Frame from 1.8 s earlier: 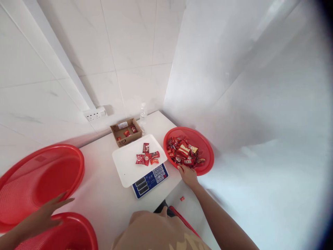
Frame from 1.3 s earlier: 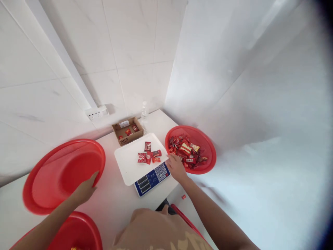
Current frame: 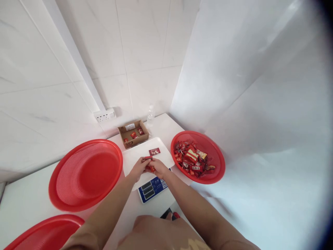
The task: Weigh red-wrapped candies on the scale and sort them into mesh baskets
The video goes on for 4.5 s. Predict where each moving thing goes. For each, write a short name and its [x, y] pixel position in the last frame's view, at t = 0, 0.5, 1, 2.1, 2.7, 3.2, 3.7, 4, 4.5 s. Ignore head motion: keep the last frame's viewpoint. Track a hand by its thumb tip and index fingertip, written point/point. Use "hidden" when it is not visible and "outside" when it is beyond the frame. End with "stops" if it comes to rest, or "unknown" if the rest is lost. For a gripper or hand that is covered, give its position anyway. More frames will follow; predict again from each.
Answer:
handful of red-wrapped candies: [149, 165] [122, 161] [89, 179] [95, 173] [91, 169] stops
handful of red-wrapped candies: hidden hidden hidden hidden hidden [184, 158] [193, 158] [176, 156] [152, 161]
left hand: [151, 158]/[149, 159] [120, 154]/[121, 155] unknown
right hand: [146, 164]/[146, 160] [118, 162]/[119, 156] [147, 172]/[143, 153] [161, 157]/[161, 146] [179, 165]/[182, 154] [178, 163]/[181, 156] [190, 156]/[191, 152] [177, 152]/[179, 146] [159, 156]/[159, 153]

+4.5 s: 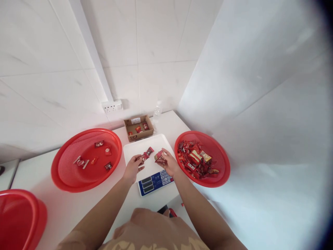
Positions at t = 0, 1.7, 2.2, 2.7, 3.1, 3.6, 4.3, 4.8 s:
right hand: [162, 153]/[162, 149] [179, 159]/[180, 151] [180, 157]/[180, 155] [194, 157]/[196, 156] [199, 157]/[200, 157] [169, 159]/[169, 158] [159, 163]/[154, 160] [162, 163]/[157, 158]

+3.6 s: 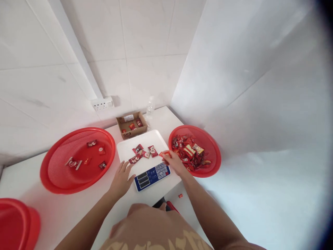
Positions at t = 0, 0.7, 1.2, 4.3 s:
left hand: [133, 173]/[134, 165] [141, 172]/[142, 161] [141, 164]/[141, 153] unknown
right hand: [163, 154]/[163, 153] [153, 158]/[148, 156] [156, 158]/[151, 153] [185, 162]/[184, 162]

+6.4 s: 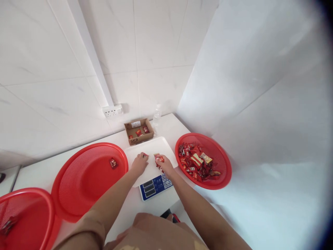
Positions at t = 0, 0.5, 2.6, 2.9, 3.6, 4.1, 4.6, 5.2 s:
handful of red-wrapped candies: [158, 160] [147, 177] [95, 173] stops
handful of red-wrapped candies: hidden hidden [196, 168] [202, 164] [203, 166] [152, 171] [151, 162] [145, 165]
left hand: [147, 163]/[150, 160] [142, 166]/[147, 167] [113, 169]/[115, 165] [118, 165]/[119, 163] [129, 169]/[131, 168] [150, 162]/[154, 163] [141, 153]/[145, 156] [137, 163]/[138, 165]
right hand: [156, 160]/[156, 157] [143, 177]/[145, 173] [192, 172]/[192, 168] [198, 165]/[198, 160] [201, 160]/[205, 158] [150, 169]/[150, 161] [158, 156]/[161, 156] [163, 154]/[166, 155]

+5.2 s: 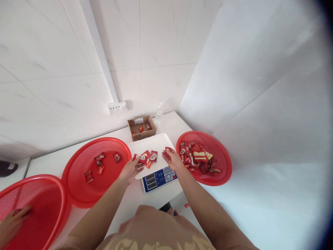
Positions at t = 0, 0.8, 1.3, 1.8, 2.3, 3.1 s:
handful of red-wrapped candies: [147, 158] [151, 158] [150, 159] [154, 161] [152, 161] [152, 157]
left hand: [140, 156]/[141, 158] [150, 167]/[149, 166] [146, 175]/[145, 173] [145, 169]/[149, 172] [141, 169]/[145, 172] [156, 184]/[150, 180]
right hand: [165, 149]/[167, 149] [158, 165]/[156, 159] [155, 165]/[151, 157] [151, 175]/[147, 165] [151, 173]/[147, 166] [150, 186]/[147, 180]

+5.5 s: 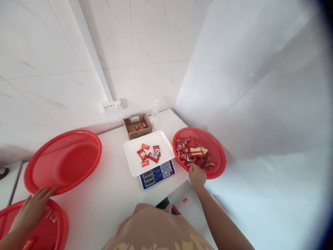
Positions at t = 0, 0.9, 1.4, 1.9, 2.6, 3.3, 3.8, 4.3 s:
handful of red-wrapped candies: [149, 154] [150, 153] [153, 153] [153, 153] [157, 151] [111, 150] [103, 160] [103, 160]
right hand: [192, 167]/[189, 164] [192, 167]/[190, 165] [192, 167]/[190, 165] [192, 167]/[190, 165] [192, 167]/[190, 165] [191, 164]/[190, 160] [179, 155]/[191, 156] [184, 153]/[185, 152]

